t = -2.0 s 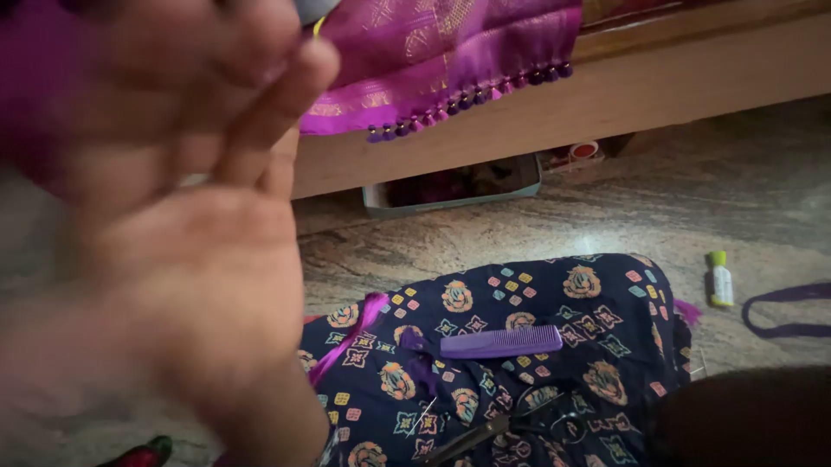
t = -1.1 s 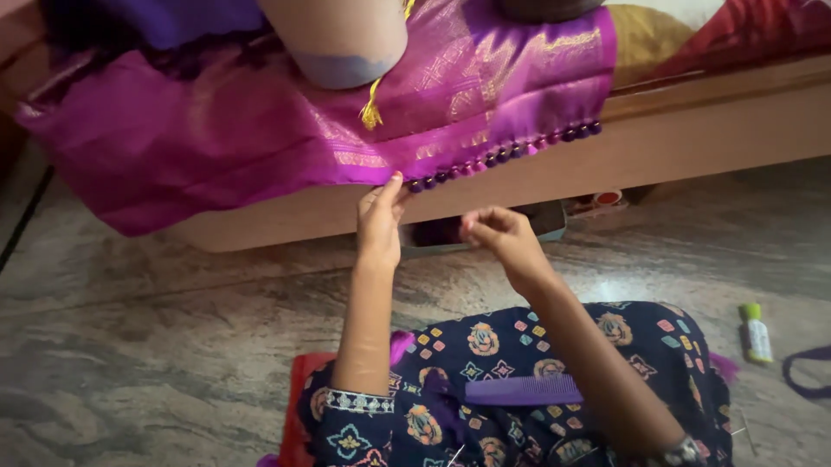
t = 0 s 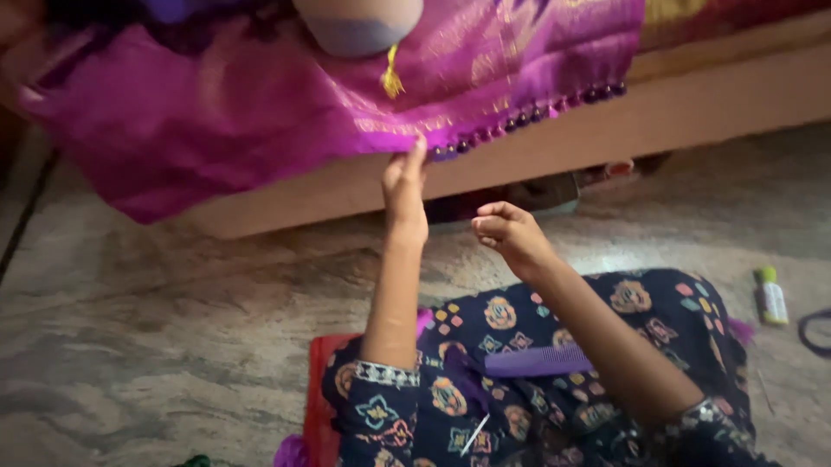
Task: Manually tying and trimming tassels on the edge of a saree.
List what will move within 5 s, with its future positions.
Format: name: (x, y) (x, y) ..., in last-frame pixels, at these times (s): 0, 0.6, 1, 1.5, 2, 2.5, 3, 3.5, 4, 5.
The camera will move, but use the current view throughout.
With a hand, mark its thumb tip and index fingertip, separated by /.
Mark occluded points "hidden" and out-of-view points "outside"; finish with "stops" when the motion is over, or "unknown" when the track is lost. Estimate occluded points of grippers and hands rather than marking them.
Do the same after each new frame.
magenta silk saree with beaded tassels: (338, 104) hidden hidden hidden (373, 129) (373, 129) (337, 117) (347, 118) (338, 118) (358, 106)
magenta thread bundle with needle: (423, 322) (423, 322) (397, 348) (399, 341) (424, 330) (622, 271) (678, 290) (673, 294) (691, 298) (691, 298)
dark purple thread bundle with needle: (465, 376) (465, 376) (472, 356) (511, 326) (465, 413) stops
left hand: (420, 142)/(427, 139) (354, 312)/(359, 303) (362, 424)/(349, 405) (321, 396)/(317, 393) (408, 331)/(402, 326) (429, 183)/(412, 176) (395, 149)/(407, 150) (437, 163)/(436, 160) (441, 172)/(439, 163) (451, 179)/(442, 167)
right hand: (480, 222)/(482, 212) (516, 383)/(506, 376) (498, 416)/(482, 409) (500, 285)/(496, 278) (428, 357)/(430, 340) (674, 234)/(668, 227) (639, 317)/(630, 309) (611, 323)/(615, 325) (495, 216)/(490, 210) (672, 109)/(655, 90)

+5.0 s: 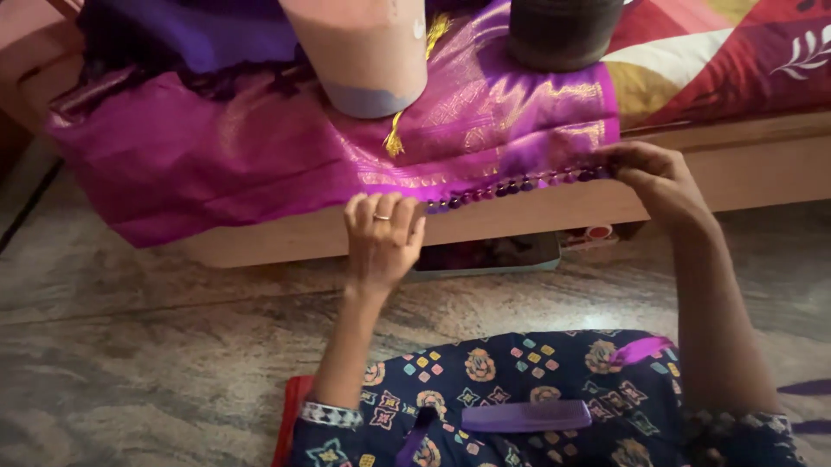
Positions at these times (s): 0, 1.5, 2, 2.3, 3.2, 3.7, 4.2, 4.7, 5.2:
magenta silk saree with beaded tassels: (338, 145) (335, 144) (335, 139) (338, 148) (338, 145) (338, 139) (345, 149) (344, 145) (340, 127)
left hand: (420, 215)/(412, 204) (406, 180)/(402, 183) (416, 215)/(404, 218) (392, 196)/(393, 191) (380, 194)/(378, 210) (404, 194)/(396, 208) (489, 200)/(458, 154) (444, 177)/(436, 160) (441, 204)/(428, 201)
right hand: (618, 172)/(603, 154) (594, 102)/(591, 106) (616, 144)/(613, 149) (607, 147)/(602, 147) (620, 143)/(614, 143) (599, 131)/(605, 115) (583, 75)/(587, 67) (579, 66)/(583, 63) (643, 111)/(632, 125)

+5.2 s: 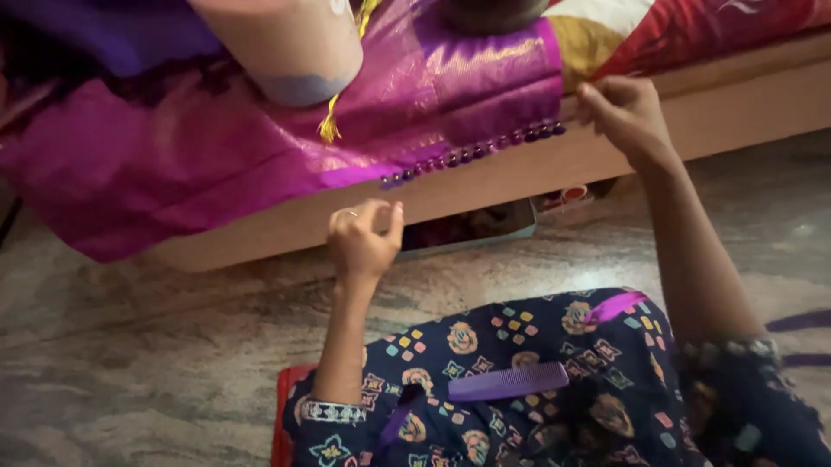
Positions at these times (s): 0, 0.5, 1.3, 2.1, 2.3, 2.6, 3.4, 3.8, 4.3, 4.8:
magenta silk saree with beaded tassels: (286, 140) (284, 153) (290, 155) (282, 163) (284, 162) (290, 162) (293, 166) stops
magenta thread bundle with needle: (614, 306) (614, 306) (600, 309) (486, 311) (391, 278) (395, 259) (394, 270) (398, 267) (396, 269) (391, 275)
left hand: (397, 204)/(384, 203) (354, 186)/(366, 187) (365, 186)/(368, 187) (362, 196)/(363, 200) (366, 205)/(370, 208) (370, 207)/(375, 204) (371, 214)/(373, 209) stops
right hand: (582, 91)/(574, 105) (587, 346)/(584, 344) (621, 298)/(609, 294) (458, 272)/(446, 260) (407, 241)/(399, 229) (393, 226)/(390, 223) (396, 222)/(393, 218) (397, 221)/(394, 219) (400, 221)/(397, 219) (394, 222)/(389, 219)

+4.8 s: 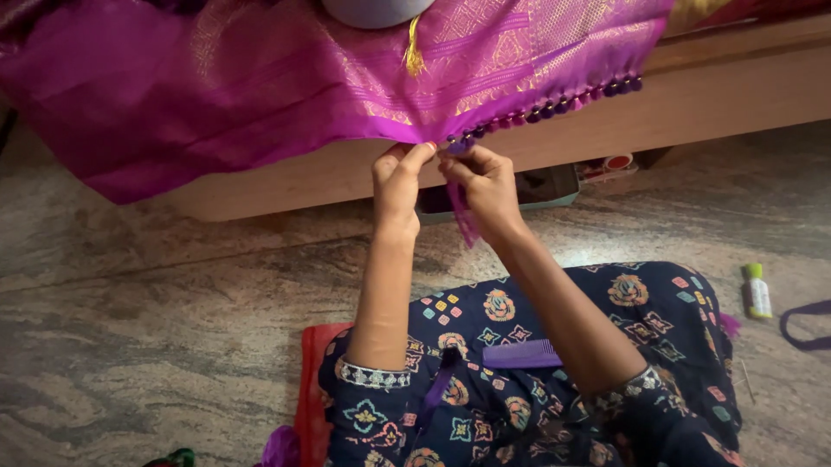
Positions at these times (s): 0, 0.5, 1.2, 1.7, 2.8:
magenta silk saree with beaded tassels: (347, 80) (351, 80) (334, 81) (336, 78) (322, 68)
magenta thread bundle with needle: (461, 211) (446, 213) (455, 207) (445, 211) (452, 190)
left hand: (428, 146)/(431, 144) (426, 141)/(430, 138) (418, 114)/(435, 125) (419, 112)/(435, 134) (432, 121)/(443, 101)
right hand: (446, 159)/(441, 155) (442, 160)/(438, 155) (441, 137)/(437, 140) (437, 146)/(436, 146) (444, 86)/(432, 83)

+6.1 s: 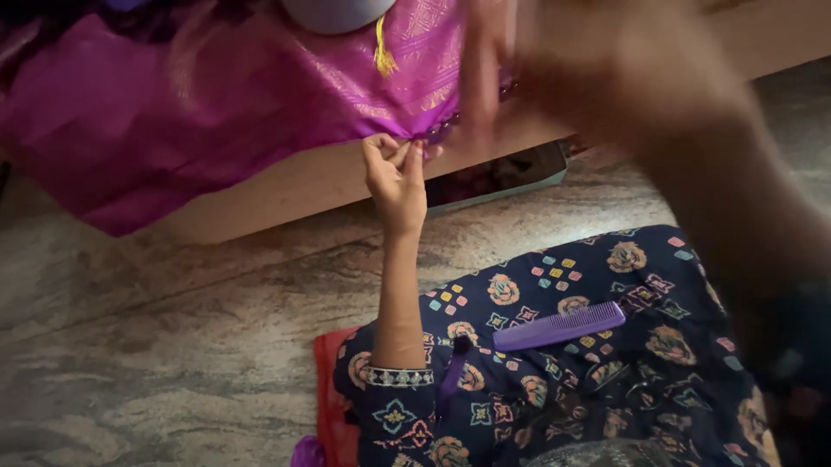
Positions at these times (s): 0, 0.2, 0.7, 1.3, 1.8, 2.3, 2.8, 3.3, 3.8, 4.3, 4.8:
magenta silk saree with beaded tassels: (299, 88) (307, 87) (308, 104) (305, 94) (295, 87) (376, 52) stops
magenta thread bundle with needle: (423, 145) (429, 212) (425, 231) (426, 207) (444, 237) (511, 260) (591, 241) (667, 193) (674, 242) (645, 254) (635, 258)
purple plastic comb: (558, 327) (558, 327) (558, 327) (558, 327) (558, 327) (558, 327) (558, 327) (531, 317) (702, 233) (624, 240) (701, 195)
left hand: (415, 144)/(398, 144) (407, 147)/(394, 151) (409, 163)/(395, 173) (400, 153)/(404, 142) (418, 196)/(433, 208) (491, 261)/(476, 245) (584, 201)/(587, 193) (696, 148)/(707, 137) (645, 267)/(654, 264) (605, 291)/(613, 285) (587, 281)/(591, 275)
right hand: (495, 119)/(474, 96) (437, 319)/(438, 323) (440, 202)/(439, 228) (418, 160)/(409, 171) (488, 285)/(473, 279) (545, 256)/(542, 253) (630, 171)/(646, 158) (542, 320)/(535, 294) (703, 277)/(705, 273) (669, 275)/(660, 264) (698, 245)/(698, 240)

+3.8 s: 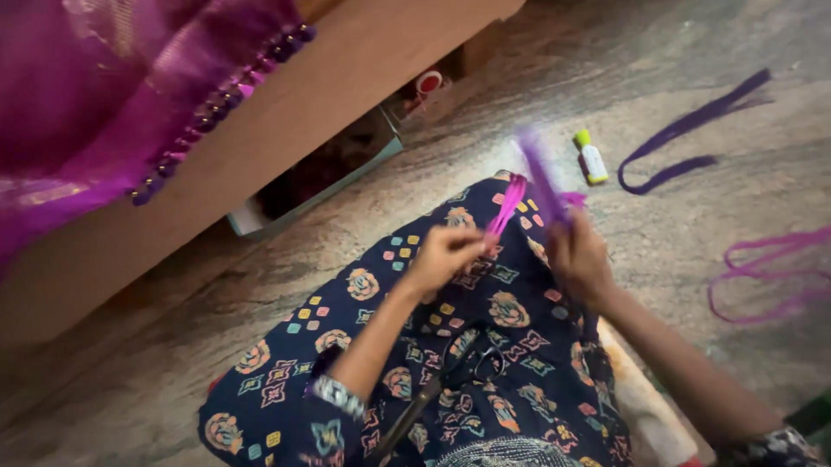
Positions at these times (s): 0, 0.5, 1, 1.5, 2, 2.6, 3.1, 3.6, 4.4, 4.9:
magenta thread bundle with needle: (506, 210) (496, 223) (488, 231) (491, 230) (487, 232) (480, 242) (482, 237) (475, 236) (475, 236) (498, 262)
purple plastic comb: (543, 185) (476, 214) (535, 144) (534, 141) (507, 149) (525, 124) (469, 253) (494, 260) (489, 250) (555, 313)
left hand: (486, 245)/(496, 238) (469, 273)/(477, 263) (449, 270)/(453, 260) (461, 260)/(463, 260) (450, 281)/(450, 277) (443, 298)/(441, 283) (443, 297)/(441, 282) (442, 296)/(440, 281) (442, 296)/(440, 279) (429, 276)/(434, 269)
right hand: (550, 232)/(553, 227) (522, 240)/(512, 229) (544, 198)/(544, 192) (538, 191)/(542, 182) (526, 192)/(531, 185) (539, 189)/(539, 177) (533, 245)/(524, 236) (559, 260)/(536, 247) (550, 257)/(537, 239) (578, 307)/(570, 302)

